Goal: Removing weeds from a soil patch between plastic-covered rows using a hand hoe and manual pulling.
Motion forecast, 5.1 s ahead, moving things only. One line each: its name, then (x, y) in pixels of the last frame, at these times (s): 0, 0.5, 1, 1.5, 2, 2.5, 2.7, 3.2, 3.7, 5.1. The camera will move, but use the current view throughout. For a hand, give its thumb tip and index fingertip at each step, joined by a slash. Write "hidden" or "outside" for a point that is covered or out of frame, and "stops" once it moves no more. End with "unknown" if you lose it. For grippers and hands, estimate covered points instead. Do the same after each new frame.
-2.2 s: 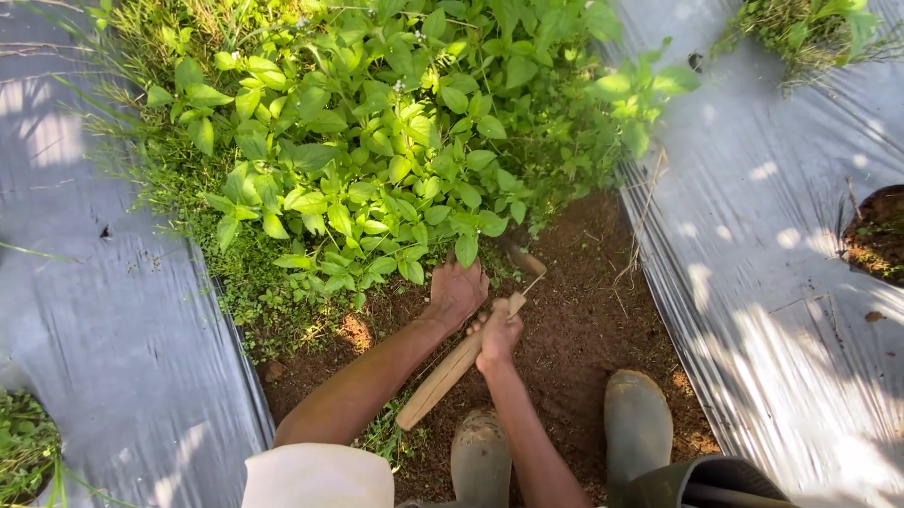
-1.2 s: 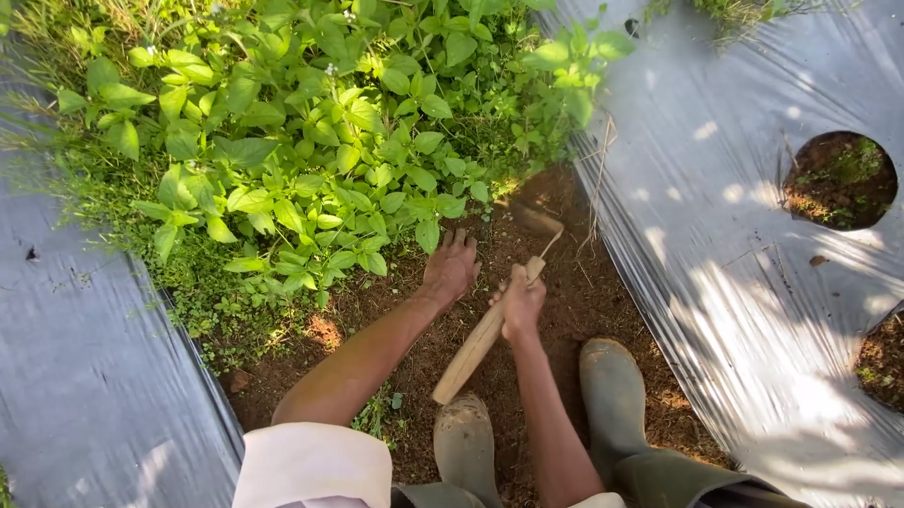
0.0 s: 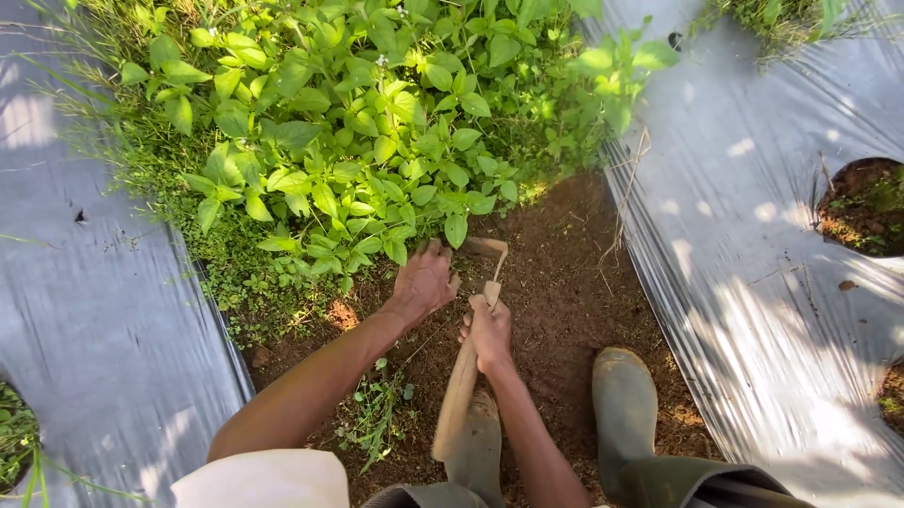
hand hoe with wooden handle: (473, 339) (501, 337) (535, 329) (551, 307) (514, 312) (497, 317) (515, 292) (503, 296) (501, 288) (498, 301)
left hand: (450, 279)/(448, 259) (437, 302)/(444, 291) (485, 265)/(488, 235) (511, 246)/(504, 253) (369, 386)/(363, 376) (501, 252)/(503, 224) (479, 239)/(470, 210) (455, 241)/(458, 239) (453, 241)/(453, 235) (462, 244)/(462, 243)
right hand: (474, 298)/(471, 305) (508, 291)/(504, 298) (548, 285)/(547, 295) (550, 264)/(554, 275) (516, 268)/(519, 280) (501, 266)/(498, 278) (511, 244)/(514, 258) (507, 241)/(505, 252) (503, 248)/(500, 260) (489, 263)/(493, 272)

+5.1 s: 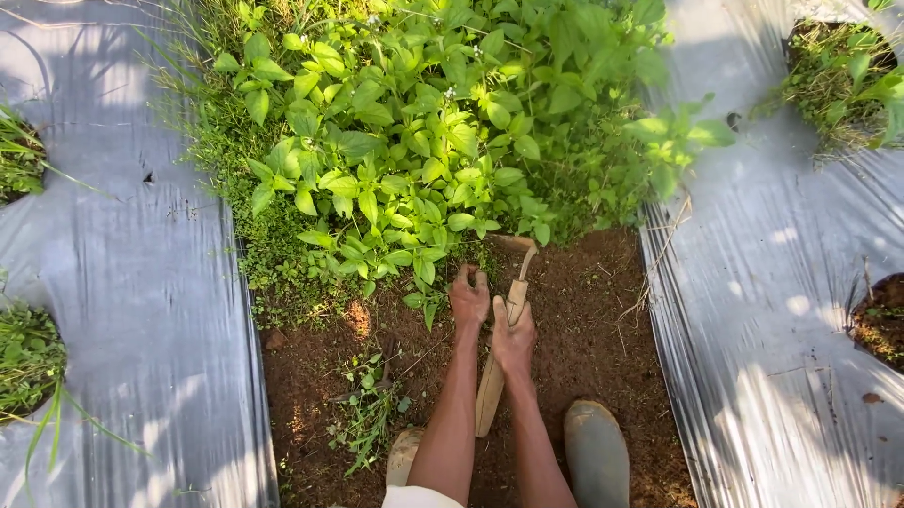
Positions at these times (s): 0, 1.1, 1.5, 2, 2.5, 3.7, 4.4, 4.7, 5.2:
hand hoe with wooden handle: (504, 339) (529, 328) (531, 325) (518, 333) (472, 371) (452, 411) (513, 423) (510, 428) (536, 380)
broad-leaved weed sprig: (424, 301) (424, 301) (424, 301) (424, 301) (424, 301) (336, 343) (368, 346) stops
left hand: (480, 276)/(481, 275) (485, 278)/(483, 275) (485, 279)/(484, 276) (470, 290)/(465, 298) (445, 300)/(436, 297) (376, 366)/(381, 363) (441, 374)/(436, 343) (430, 362)/(429, 353) (430, 397)/(431, 393)
right hand: (503, 300)/(505, 310) (521, 306)/(520, 316) (527, 305)/(525, 311) (520, 303)/(516, 315) (481, 337)/(474, 350) (455, 374)/(455, 386) (489, 406)/(493, 422) (484, 403)/(491, 421) (545, 329)/(535, 350)

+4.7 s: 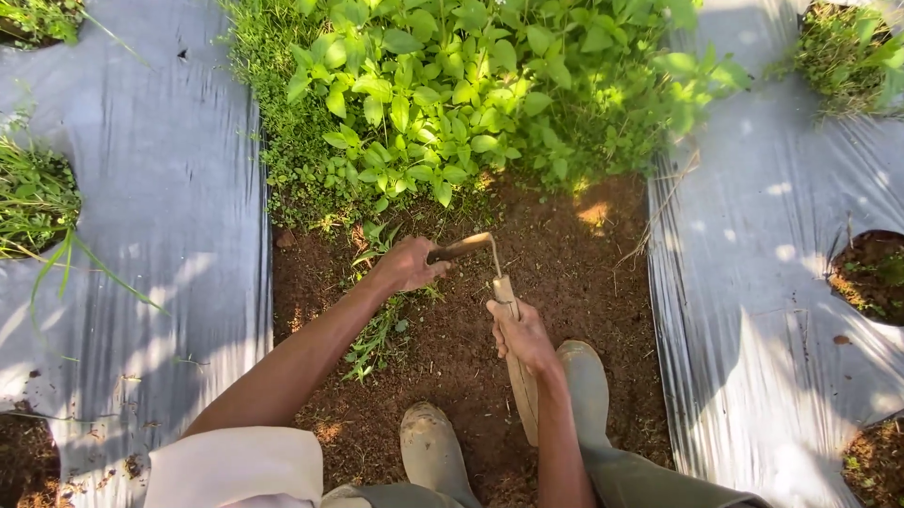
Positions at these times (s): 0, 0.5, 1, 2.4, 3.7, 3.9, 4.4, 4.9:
hand hoe with wooden handle: (514, 327) (536, 301) (541, 287) (532, 333) (536, 310) (494, 315) (434, 339) (417, 351)
left hand: (439, 271)/(438, 266) (432, 310)/(434, 308) (482, 313)/(479, 307) (485, 261)/(478, 253) (455, 297)/(462, 276) (455, 299)/(460, 278) (412, 306)/(416, 300) (390, 289)/(401, 260)
right hand: (491, 303)/(496, 321) (552, 253)/(538, 274) (544, 235)/(534, 260) (523, 296)/(519, 318) (566, 277)/(548, 288) (524, 277)/(511, 290) (455, 297)/(444, 310) (433, 310)/(424, 324)

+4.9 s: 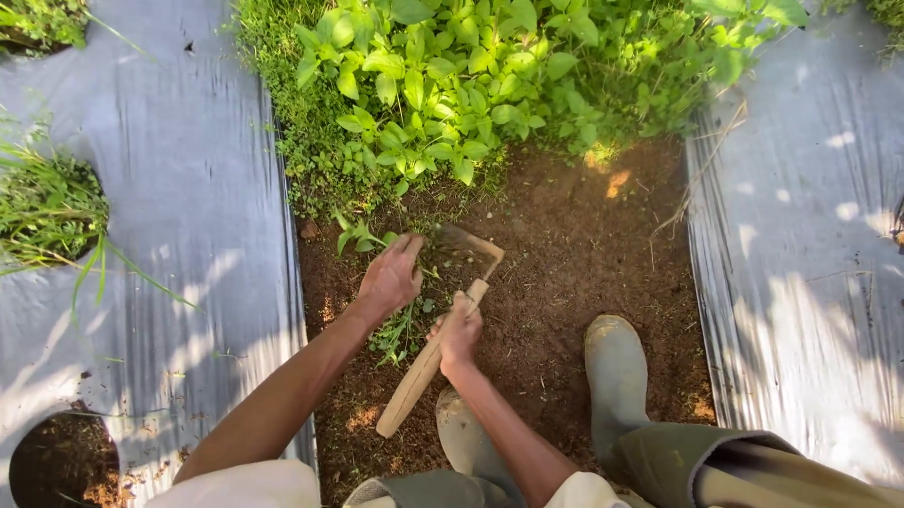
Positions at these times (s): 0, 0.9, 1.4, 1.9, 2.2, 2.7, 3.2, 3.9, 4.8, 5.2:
hand hoe with wooden handle: (445, 333) (586, 336) (586, 331) (566, 330) (506, 339) (467, 329) (438, 340) (484, 343) (476, 306) (488, 293)
small pile of pulled weeds: (400, 333) (400, 333) (400, 333) (400, 333) (400, 333) (400, 333) (369, 275) (365, 295) (385, 285) (385, 285)
left hand: (414, 271)/(423, 241) (431, 256)/(440, 250) (514, 267)/(514, 258) (455, 237)/(464, 227) (452, 272)/(448, 253) (370, 274)/(388, 263) (389, 347)/(403, 324) (370, 281)/(394, 245) (406, 245)/(404, 229) (431, 224)/(429, 214)
right hand: (458, 291)/(450, 305) (577, 291)/(572, 305) (583, 293)/(580, 310) (567, 292)/(562, 308) (523, 299)/(515, 316) (478, 288)/(472, 301) (441, 297)/(438, 312) (453, 320)/(457, 327) (465, 266)/(470, 283) (461, 271)/(467, 283)

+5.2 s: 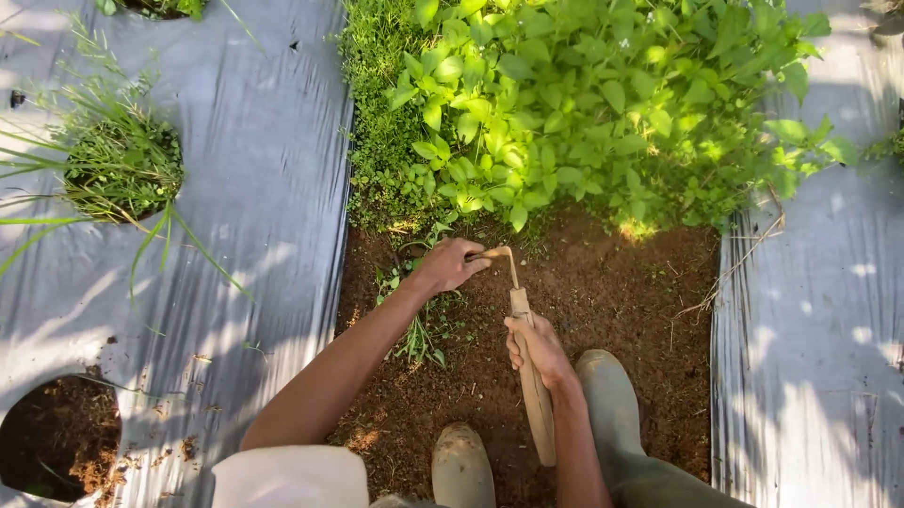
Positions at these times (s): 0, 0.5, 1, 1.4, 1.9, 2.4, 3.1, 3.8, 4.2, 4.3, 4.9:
hand hoe with wooden handle: (527, 346) (506, 317) (547, 300) (586, 274) (547, 291) (560, 288) (558, 282) (569, 272) (556, 279) (530, 285) (538, 280)
left hand: (487, 268)/(482, 257) (434, 271)/(428, 264) (407, 263)/(403, 259) (550, 263)/(546, 255) (504, 233)/(531, 218) (501, 235)/(523, 222) (497, 243)/(519, 234) (495, 234)/(516, 230) (492, 237)/(510, 234) (488, 232)/(506, 231) (482, 251)/(492, 229)
right hand: (505, 318)/(507, 331) (482, 299)/(483, 309) (534, 263)/(536, 277) (592, 244)/(583, 256) (564, 253)/(553, 268) (575, 251)/(567, 264) (567, 252)/(558, 264) (584, 244)/(571, 257) (566, 245)/(556, 257) (548, 252)/(540, 264) (549, 246)/(542, 257)

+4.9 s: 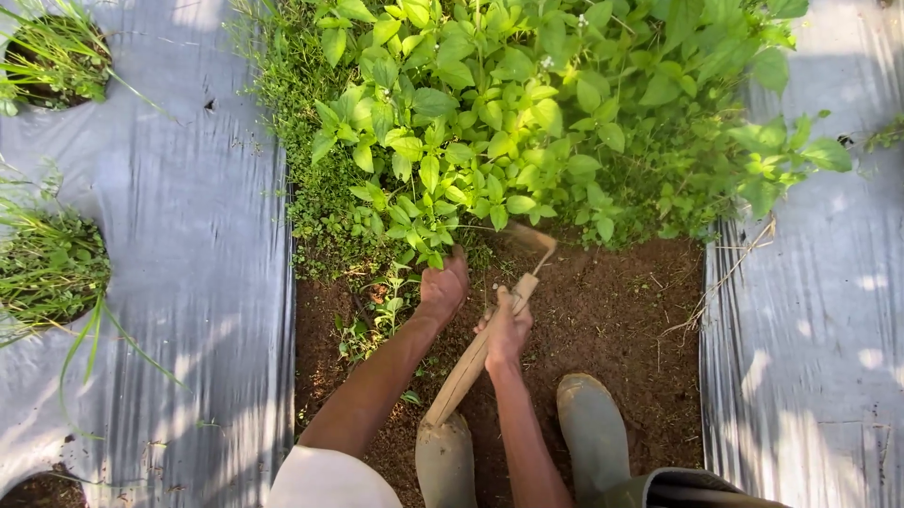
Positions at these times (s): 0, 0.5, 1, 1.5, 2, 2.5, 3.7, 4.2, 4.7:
hand hoe with wooden handle: (496, 326) (507, 316) (498, 313) (462, 336) (459, 346) (451, 338) (444, 348) (442, 350) (465, 342)
left hand: (448, 287)/(459, 259) (461, 283)/(454, 260) (457, 284)/(451, 258) (452, 286)/(445, 258) (446, 294)/(440, 272) (451, 304)/(438, 274) (445, 286)/(443, 260) (441, 297)/(436, 268) (439, 296)/(444, 272)
right hand: (505, 288)/(499, 299) (517, 277)/(509, 287) (505, 283)/(498, 289) (479, 294)/(474, 306) (468, 303)/(462, 314) (462, 305)/(456, 315) (463, 307)/(457, 320) (455, 307)/(450, 321) (477, 301)/(471, 314)

